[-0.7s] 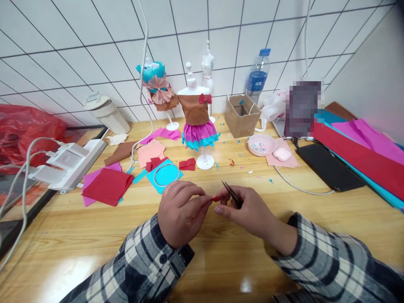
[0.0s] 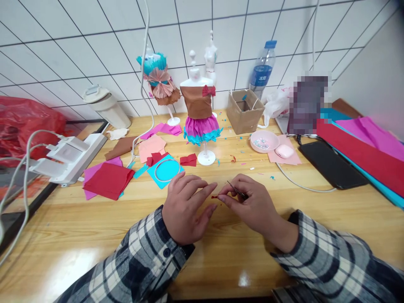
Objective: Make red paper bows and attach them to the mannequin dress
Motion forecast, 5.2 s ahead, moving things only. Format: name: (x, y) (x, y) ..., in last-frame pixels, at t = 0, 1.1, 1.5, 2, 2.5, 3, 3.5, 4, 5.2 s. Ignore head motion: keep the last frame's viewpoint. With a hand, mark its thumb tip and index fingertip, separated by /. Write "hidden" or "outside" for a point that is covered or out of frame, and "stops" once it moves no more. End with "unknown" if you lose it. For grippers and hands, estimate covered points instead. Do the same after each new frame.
small red paper piece: (215, 197) (208, 189) (212, 193) (212, 193) (214, 194) (217, 198) (216, 194) (215, 196) (221, 198)
black thread snips: (237, 192) (216, 193) (217, 196) (216, 195) (233, 184) (227, 181) stops
left hand: (213, 203)/(218, 189) (208, 191)/(208, 194) (211, 195)/(211, 200) (212, 194)/(211, 198) (214, 195)/(213, 184) (214, 200)/(215, 192) (212, 196)/(212, 198) (211, 197)/(212, 200) (223, 206)/(220, 210)
right hand: (221, 196)/(220, 196) (217, 199)/(221, 208) (215, 200)/(219, 208) (216, 196)/(222, 209) (229, 186)/(224, 178) (222, 197)/(221, 198) (222, 195)/(221, 196) (221, 195)/(217, 189) (220, 186)/(217, 187)

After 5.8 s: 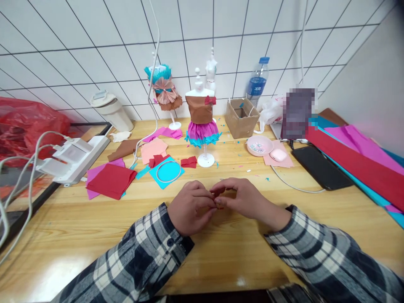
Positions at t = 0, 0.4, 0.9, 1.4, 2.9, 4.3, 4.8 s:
small red paper piece: (215, 197) (216, 201) (212, 190) (213, 192) (214, 190) (214, 192) (211, 189)
left hand: (214, 208)/(220, 210) (212, 202)/(215, 205) (207, 188)/(208, 192) (210, 190)/(210, 195) (209, 190)/(209, 195) (210, 193)/(210, 196) (206, 190)/(206, 194)
right hand: (216, 200)/(211, 194) (220, 196)/(215, 196) (213, 192)/(212, 192) (217, 190)/(216, 187) (216, 190)/(217, 191) (215, 191)/(215, 191) (215, 192)/(213, 192)

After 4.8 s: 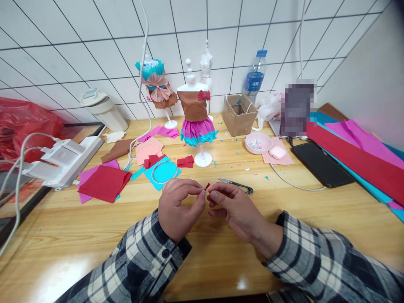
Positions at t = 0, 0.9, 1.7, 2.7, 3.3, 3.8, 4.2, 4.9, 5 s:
left hand: (202, 191)/(202, 195) (207, 196)/(207, 198) (207, 195)/(207, 199) (209, 196)/(210, 197) (207, 194)/(207, 201) (209, 201)/(209, 206) (211, 198)/(210, 202) (208, 196)/(209, 197) (207, 196)/(207, 200)

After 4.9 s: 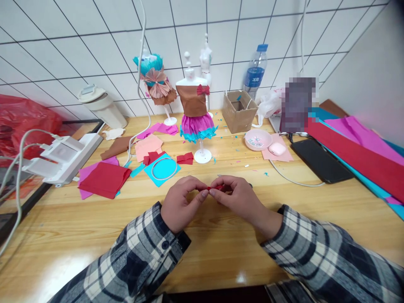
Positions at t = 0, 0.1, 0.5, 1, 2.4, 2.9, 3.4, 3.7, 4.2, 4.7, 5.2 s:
left hand: (207, 191)/(208, 192) (206, 191)/(206, 196) (208, 189)/(208, 194) (206, 190)/(204, 194) (208, 189)/(203, 193) (210, 190)/(207, 193) (209, 194)/(207, 197) (208, 197)/(208, 201) (208, 197)/(208, 199) (204, 193)/(205, 195) (204, 194)/(206, 195)

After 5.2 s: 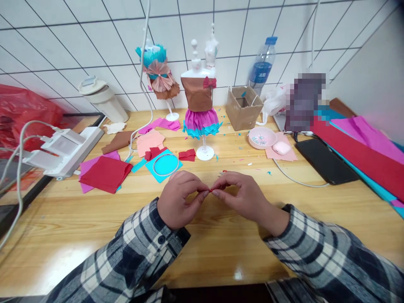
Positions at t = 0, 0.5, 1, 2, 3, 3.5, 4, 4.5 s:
small red paper piece: (210, 191) (208, 188) (210, 190) (206, 184) (208, 185) (209, 185) (209, 184) (206, 179)
black thread snips: hidden hidden hidden (213, 181) (212, 185) (213, 184) (215, 183) (228, 177)
left hand: (207, 191)/(209, 192) (203, 189)/(206, 189) (206, 191)/(209, 191) (206, 182)/(206, 189) (208, 182)/(206, 191) (209, 183)/(206, 191) (209, 182)/(205, 190) (209, 181)/(206, 182)
right hand: (215, 192)/(213, 193) (215, 188)/(214, 190) (214, 192)/(213, 194) (218, 185)/(215, 190) (214, 190)/(213, 192) (214, 189)/(214, 191) (212, 187)/(217, 193) (221, 180)/(224, 179)

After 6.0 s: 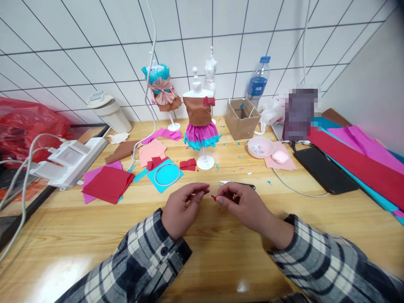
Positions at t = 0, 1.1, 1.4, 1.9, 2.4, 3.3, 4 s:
left hand: (205, 195)/(209, 187) (210, 200)/(209, 204) (211, 200)/(209, 205) (214, 196)/(211, 199) (212, 195)/(210, 195) (216, 200)/(211, 200) (215, 203)/(213, 203)

